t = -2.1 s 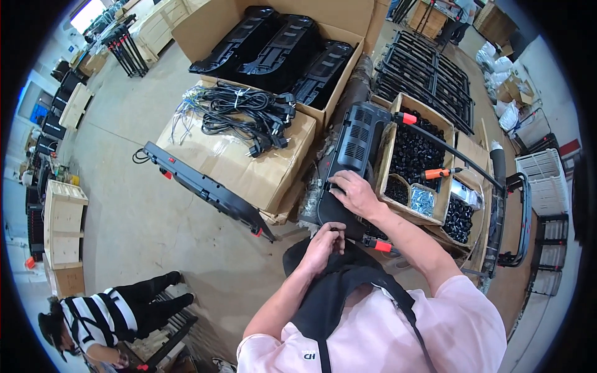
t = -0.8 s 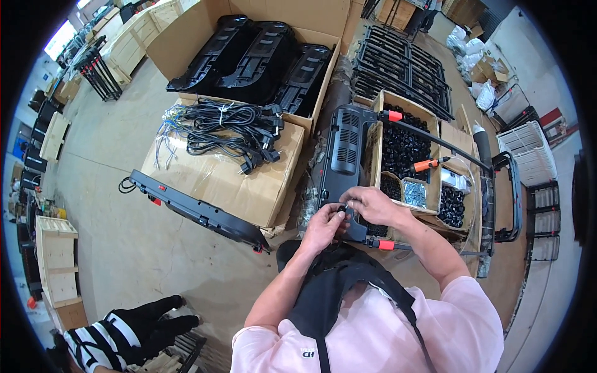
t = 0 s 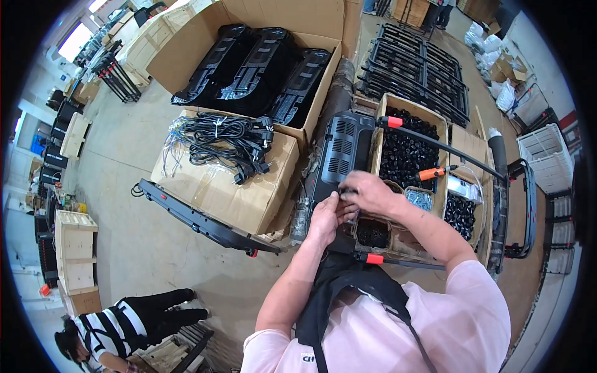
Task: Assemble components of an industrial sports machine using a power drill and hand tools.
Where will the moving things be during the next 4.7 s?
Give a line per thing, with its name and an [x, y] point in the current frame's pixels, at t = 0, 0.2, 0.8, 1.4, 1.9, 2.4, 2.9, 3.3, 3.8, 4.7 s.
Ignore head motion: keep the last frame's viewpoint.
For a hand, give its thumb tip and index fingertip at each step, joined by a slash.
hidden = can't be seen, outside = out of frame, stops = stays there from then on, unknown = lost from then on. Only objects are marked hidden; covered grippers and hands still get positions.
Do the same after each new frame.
orange pneumatic screwdriver: [431, 173] [431, 173] [431, 173] [431, 173] [431, 173] [431, 173] [431, 173] [426, 175] [416, 168] [420, 185]
handful of small black screws: hidden hidden hidden hidden hidden hidden [379, 192] [398, 204] [393, 210] [363, 193]
left hand: [337, 194]/[349, 197] [332, 196]/[343, 198] [341, 216]/[348, 215] [354, 215]/[359, 216] [373, 194]/[376, 197] [377, 180]/[374, 183] [375, 182]/[385, 183] [398, 192]/[403, 194] [394, 198]/[398, 200] [357, 176]/[367, 178]
right hand: [349, 194]/[346, 184] [344, 150]/[343, 140] [333, 140]/[328, 135] [390, 201]/[387, 198] [377, 202]/[375, 200] [384, 201]/[383, 200] [410, 186]/[408, 183] [417, 174]/[420, 178] [405, 172]/[412, 167] [406, 188]/[409, 168]

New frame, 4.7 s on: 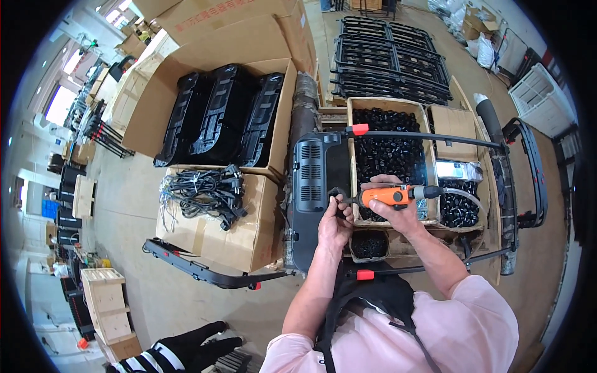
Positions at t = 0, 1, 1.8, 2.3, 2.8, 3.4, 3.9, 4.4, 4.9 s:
orange pneumatic screwdriver: [387, 197] [343, 180] [315, 140] [302, 136] [303, 136] [333, 162] [317, 153] [304, 147] [312, 162]
handful of small black screws: [340, 213] [328, 212] [331, 213] [326, 205] [322, 194] [317, 191] [342, 217] [336, 229] [325, 243]
left hand: [331, 198]/[340, 197] [316, 197]/[326, 192] [323, 200]/[331, 195] [316, 191]/[326, 188] [309, 182]/[318, 177] [302, 181]/[310, 175] [333, 203]/[343, 198] [331, 216]/[340, 210] [317, 228]/[327, 223]
right hand: [372, 204]/[374, 180] [329, 185]/[335, 163] [303, 151]/[306, 133] [295, 152]/[296, 137] [294, 150]/[296, 134] [317, 174]/[319, 152] [304, 164]/[306, 145] [295, 162]/[295, 151] [300, 177]/[300, 154]

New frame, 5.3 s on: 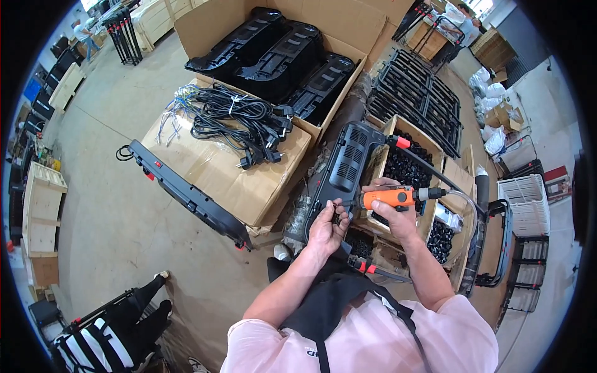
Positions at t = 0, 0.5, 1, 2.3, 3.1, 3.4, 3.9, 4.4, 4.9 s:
orange pneumatic screwdriver: [390, 198] [387, 205] [371, 205] [365, 200] [360, 216] [352, 214] [344, 214] [433, 253] [421, 311]
handful of small black screws: [335, 217] [333, 223] [330, 222] [327, 233] [327, 228] [325, 229] [340, 228] [354, 227] hidden
left hand: [327, 202]/[338, 201] [326, 208]/[335, 206] [319, 206]/[333, 204] [321, 215]/[331, 216] [319, 214]/[328, 210] [319, 215]/[326, 211] [331, 221]/[341, 217] [351, 212]/[362, 212] [382, 206]/[384, 207]
right hand: [375, 204]/[376, 182] [373, 211]/[375, 189] [357, 211]/[359, 188] [348, 208]/[351, 184] [345, 223]/[350, 198] [339, 221]/[342, 197] [327, 221]/[328, 204] [420, 254]/[433, 237] [412, 310]/[419, 302]

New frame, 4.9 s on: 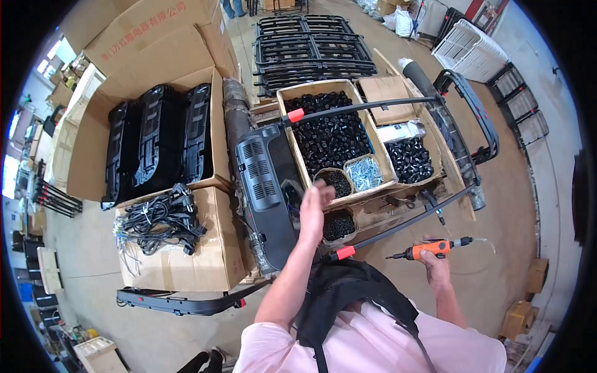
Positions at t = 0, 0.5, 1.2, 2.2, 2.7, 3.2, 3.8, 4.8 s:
black treadmill frame with vented console: [264, 191] [263, 195] [265, 203] [270, 193] [216, 194] [86, 278] [226, 325] [190, 305]
orange pneumatic screwdriver: [431, 249] [372, 217] stops
left hand: [317, 190]/[324, 186] [349, 234]/[337, 248] [344, 230]/[337, 243] [342, 227]/[349, 223] [335, 271]/[342, 262] outside/[221, 365] [191, 329]/[186, 325] [263, 330]/[264, 330]
right hand: [422, 252]/[426, 237] [381, 210]/[374, 215] [376, 155]/[370, 150] [330, 93]/[335, 90] [369, 40]/[363, 35] [456, 127]/[432, 104] [310, 322]/[304, 318] [315, 294]/[319, 286]

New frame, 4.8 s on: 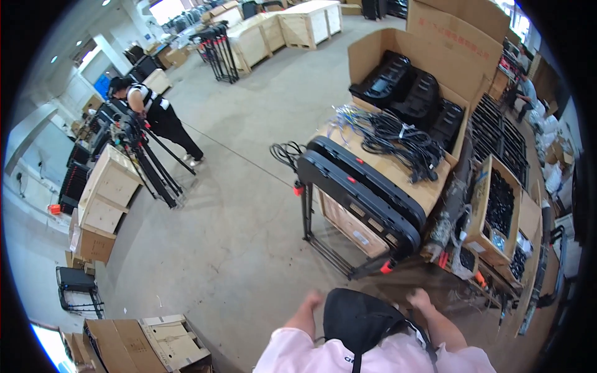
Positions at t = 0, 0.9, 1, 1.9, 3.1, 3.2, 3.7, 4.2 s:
left hand: [335, 291]/[331, 292] [360, 266]/[358, 265] [357, 285]/[354, 284] [357, 333]/[354, 333] [398, 291]/[389, 292] [402, 291]/[396, 289] [441, 283]/[434, 282] [460, 286]/[454, 283]
right hand: [418, 299]/[422, 297] [417, 284]/[416, 282] [421, 289]/[420, 288] [436, 306]/[438, 309] [477, 351]/[474, 352] [491, 357]/[487, 358] unknown

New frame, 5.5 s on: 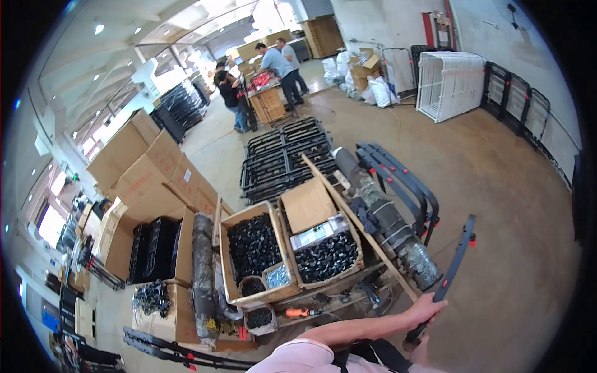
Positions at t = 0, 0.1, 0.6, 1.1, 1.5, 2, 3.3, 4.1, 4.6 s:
black tubular frame with red clips: [451, 270] [456, 271] [235, 237] [182, 286] [184, 285] [191, 279] [223, 258] [225, 256] [199, 271]
black and blue pneumatic drill: [371, 296] [371, 296] [371, 296] [371, 296] [371, 296] [366, 288] [431, 286] stops
left hand: [447, 300]/[439, 304] [436, 310]/[430, 312] [251, 278]/[254, 278] [205, 311]/[208, 315] [202, 315]/[198, 314] [196, 309]/[189, 305] [425, 236]/[431, 241] [429, 241]/[430, 244] [433, 246]/[433, 247]
right hand: [435, 332]/[421, 330] [431, 325]/[416, 323] [485, 282]/[473, 276] [406, 249]/[405, 254] [383, 279]/[383, 276] [369, 294]/[377, 290] [418, 267]/[426, 274] [417, 262]/[423, 269] [417, 269]/[420, 272]

